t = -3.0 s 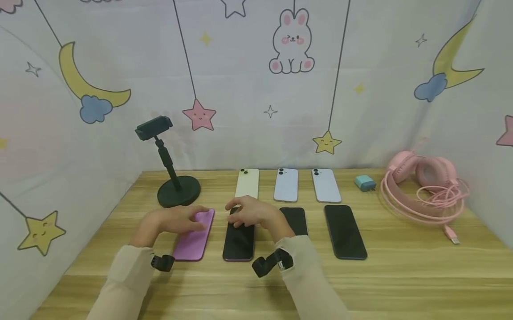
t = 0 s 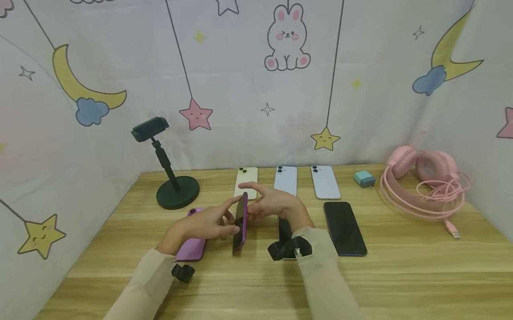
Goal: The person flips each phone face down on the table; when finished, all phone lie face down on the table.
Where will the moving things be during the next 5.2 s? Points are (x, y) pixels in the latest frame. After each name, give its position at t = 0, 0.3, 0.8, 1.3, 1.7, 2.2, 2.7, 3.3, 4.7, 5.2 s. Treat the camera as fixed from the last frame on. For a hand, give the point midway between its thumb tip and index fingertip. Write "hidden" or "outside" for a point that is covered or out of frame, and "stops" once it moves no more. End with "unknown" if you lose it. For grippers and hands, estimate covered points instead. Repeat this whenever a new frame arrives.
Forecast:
pink smartphone: (240, 223) (240, 223) (239, 223) (236, 223) (233, 223) (233, 224) (237, 227) (238, 228) (240, 234) (240, 234)
left hand: (237, 211) (239, 207) (238, 206) (234, 206) (229, 206) (225, 210) (227, 214) (229, 218) (240, 221) (256, 218)
right hand: (239, 198) (236, 196) (237, 195) (235, 196) (236, 198) (238, 205) (243, 206) (244, 211) (252, 207) (269, 204)

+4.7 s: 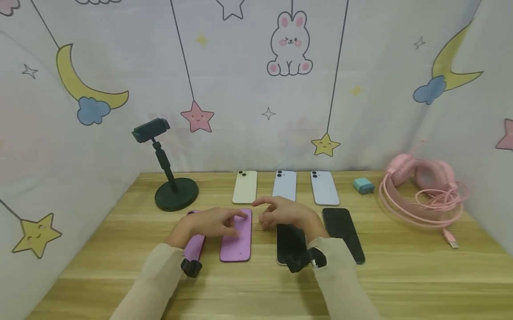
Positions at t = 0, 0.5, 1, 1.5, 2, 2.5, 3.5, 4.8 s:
left hand: (239, 225) (255, 222) (269, 219) (275, 221) (280, 222) (283, 222) (285, 223) (292, 211)
right hand: (251, 211) (268, 208) (282, 206) (292, 212) (296, 217) (296, 216) (300, 207) (291, 200)

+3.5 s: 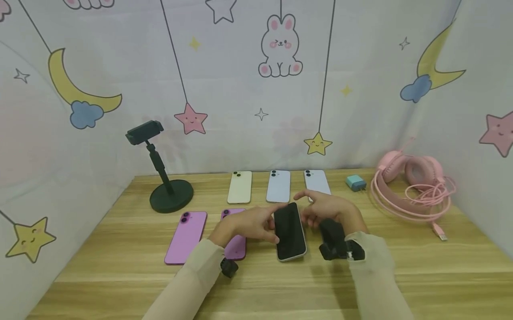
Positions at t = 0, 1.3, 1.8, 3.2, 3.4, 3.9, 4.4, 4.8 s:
pale blue-white smartphone: (289, 231) (289, 228) (284, 229) (276, 232) (277, 233) (281, 236) stops
left hand: (279, 221) (286, 209) (282, 209) (271, 219) (271, 220) (272, 223) (275, 223) (283, 222)
right hand: (293, 205) (284, 199) (282, 203) (284, 212) (283, 212) (285, 211) (287, 212) (290, 211)

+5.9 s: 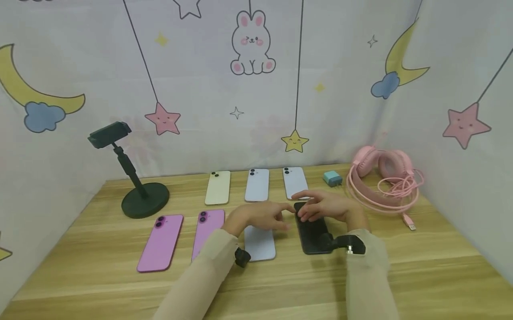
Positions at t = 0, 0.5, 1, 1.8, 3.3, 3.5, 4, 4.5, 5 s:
dark blue smartphone: (313, 228) (313, 228) (313, 228) (313, 228) (310, 220) (308, 220) (304, 221) (299, 222) (296, 224)
left hand: (288, 219) (293, 221) (298, 222) unknown
right hand: (293, 203) (308, 200) (316, 201) (316, 204) (304, 193) (301, 195) (297, 197) (295, 203) (296, 207)

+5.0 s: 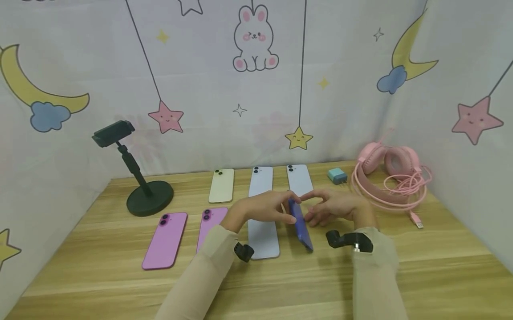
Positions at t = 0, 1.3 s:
dark blue smartphone: (300, 222) (311, 226)
left hand: (294, 210) (298, 220)
right hand: (300, 205) (311, 206)

